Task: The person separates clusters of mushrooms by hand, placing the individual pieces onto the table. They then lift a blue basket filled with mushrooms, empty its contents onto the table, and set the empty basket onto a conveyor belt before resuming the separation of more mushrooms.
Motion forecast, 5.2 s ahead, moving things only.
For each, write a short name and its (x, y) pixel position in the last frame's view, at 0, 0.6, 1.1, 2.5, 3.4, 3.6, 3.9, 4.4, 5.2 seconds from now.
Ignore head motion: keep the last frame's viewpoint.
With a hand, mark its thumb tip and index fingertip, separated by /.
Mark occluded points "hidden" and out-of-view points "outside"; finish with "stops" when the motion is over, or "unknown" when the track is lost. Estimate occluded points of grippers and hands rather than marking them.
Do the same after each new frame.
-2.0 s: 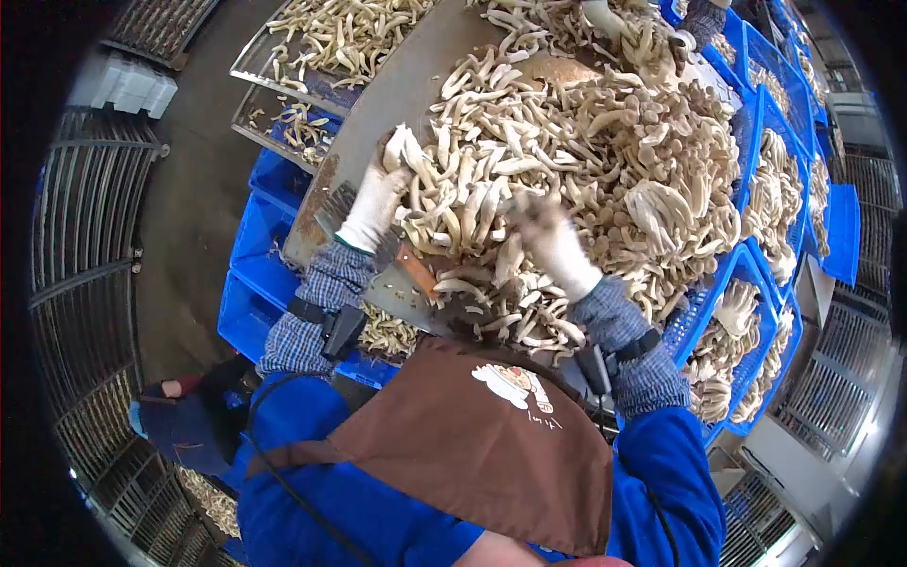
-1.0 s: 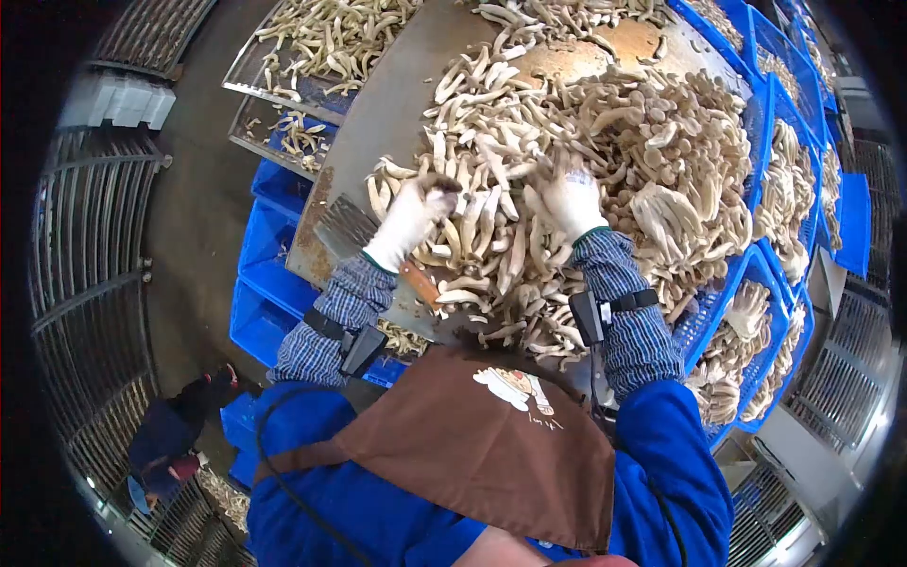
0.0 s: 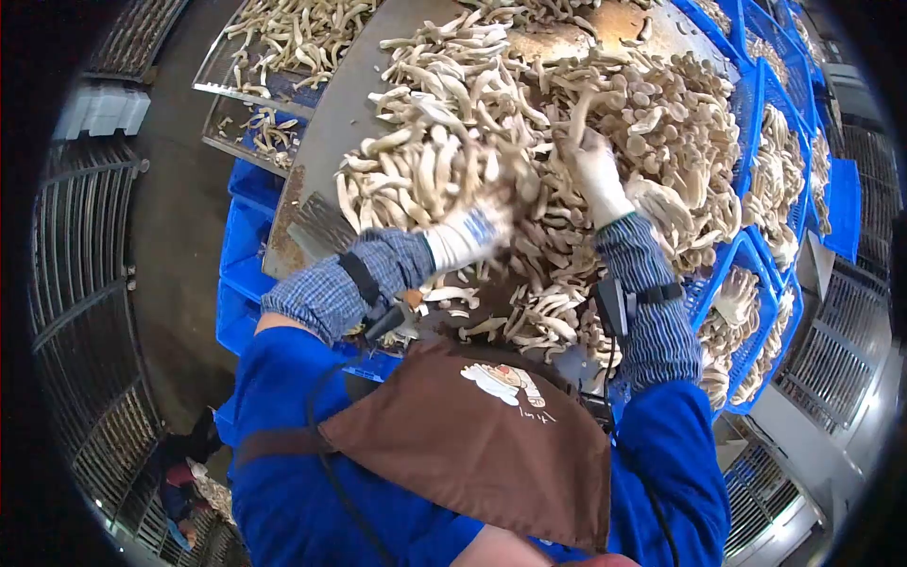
large pale mushroom cluster: (659, 210) (648, 210) (668, 180) (680, 171) stops
left hand: (498, 242)/(504, 226) (588, 185)/(589, 138) (580, 207)/(588, 190) (462, 178)/(458, 154) (426, 151)/(403, 117) (424, 145)/(396, 125) (429, 157)/(421, 127) (465, 216)/(455, 204) (475, 223)/(464, 206)
right hand: (562, 140)/(566, 143) (550, 276)/(552, 272) (631, 241)/(600, 231) (507, 187)/(507, 183) (532, 206)/(543, 185) (536, 176)/(559, 156) (522, 224)/(537, 186) (538, 188)/(550, 173) (532, 233)/(538, 199)

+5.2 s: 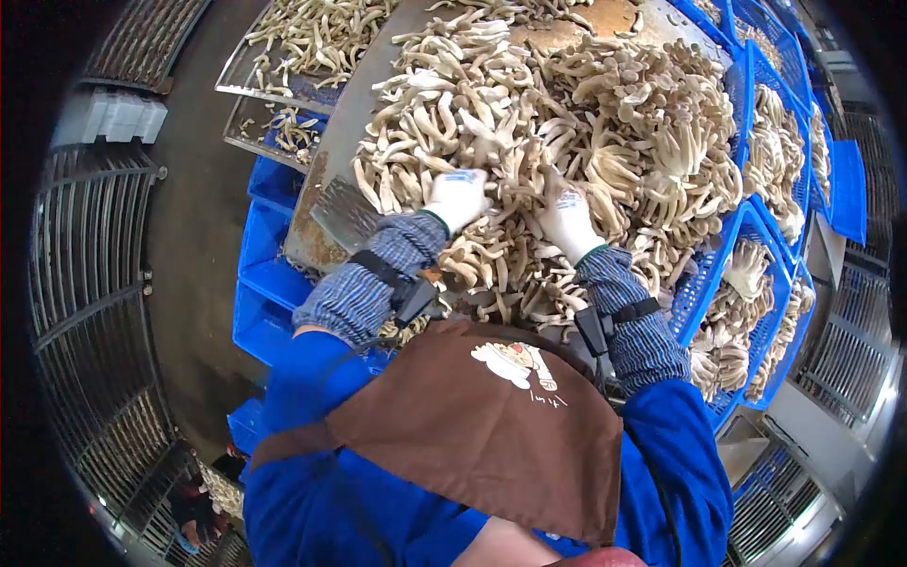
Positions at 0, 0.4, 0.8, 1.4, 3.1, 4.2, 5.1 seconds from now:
small thick-stemmed mushroom cluster: hidden hidden hidden hidden (582, 201) (558, 228) (534, 215)
left hand: (489, 196)/(478, 182) (494, 177)/(496, 175) (413, 326)/(417, 318) (454, 299)/(456, 273) (384, 334)/(372, 320) (571, 258)/(554, 199) (532, 202)/(544, 201)
right hand: (542, 202)/(547, 170) (512, 189)/(513, 178) (513, 223)/(521, 202) (598, 226)/(621, 201) (582, 208)/(596, 194) (582, 233)/(584, 211) (566, 229)/(592, 206)

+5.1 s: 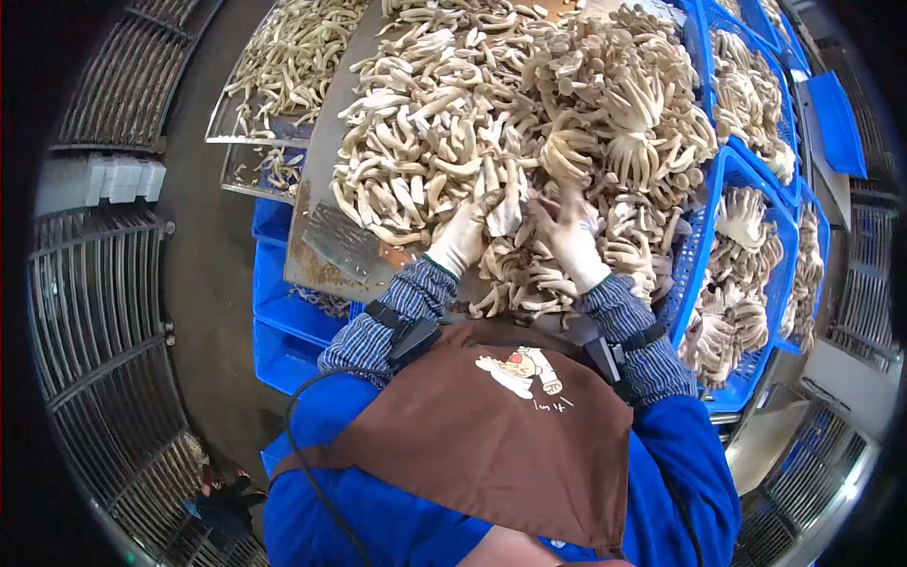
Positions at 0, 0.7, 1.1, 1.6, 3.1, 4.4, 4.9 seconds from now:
small thick-stemmed mushroom cluster: (503, 203) (503, 199) (514, 181) (549, 152) hidden hidden hidden
left hand: (492, 189)/(507, 186) (478, 209)/(481, 189) (465, 196)/(470, 191) (500, 215)/(499, 194) (406, 149)/(413, 142) (490, 167)/(490, 142) (441, 299)/(450, 291)
right hand: (534, 209)/(558, 182) (528, 163)/(504, 172) (539, 170)/(542, 157) (558, 219)/(556, 195) (500, 144)/(509, 132) (548, 193)/(555, 182) (557, 161)/(551, 154)

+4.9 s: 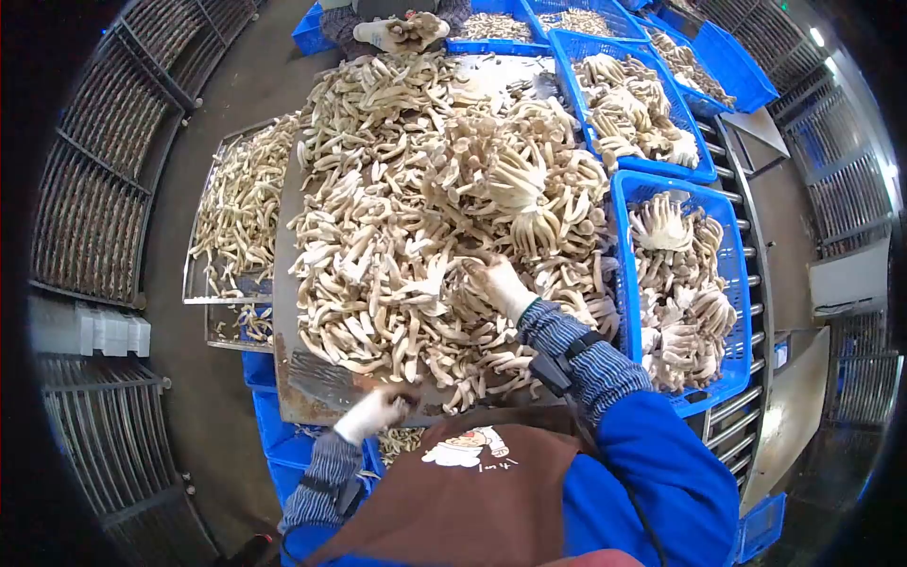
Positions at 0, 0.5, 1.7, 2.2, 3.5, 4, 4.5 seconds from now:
left hand: (406, 407)/(413, 398) (395, 334)/(397, 321) (398, 306)/(397, 290) (389, 319)/(384, 300) (402, 476)/(379, 464) (419, 350)/(415, 338) (382, 210)/(383, 211)
right hand: (464, 263)/(460, 258) (408, 335)/(403, 318) (419, 305)/(410, 289) (487, 257)/(484, 250) (436, 267)/(451, 238) (456, 286)/(462, 275) (414, 200)/(419, 191)

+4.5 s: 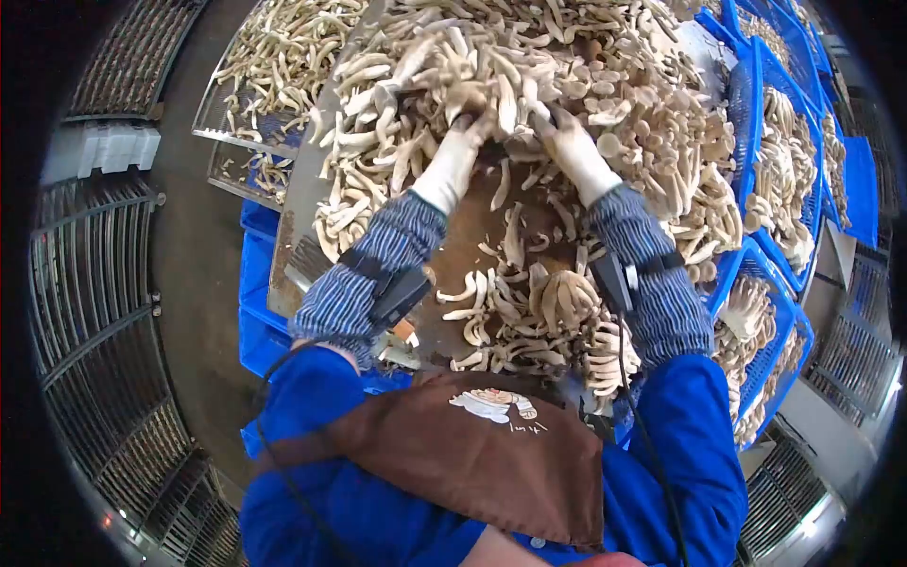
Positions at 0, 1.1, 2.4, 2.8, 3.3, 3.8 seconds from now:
small tan mushroom cluster: (563, 298) (495, 251) hidden hidden hidden hidden
left hand: (492, 123)/(487, 119) (485, 279)/(473, 240) (418, 222)/(413, 190) (472, 260)/(481, 230) (414, 203)/(387, 160) (472, 316)/(484, 300)
right hand: (534, 126)/(542, 114) (530, 263)/(530, 257) (487, 166)/(511, 157) (537, 191)/(542, 189) (484, 358)/(483, 334) (535, 260)/(544, 232)

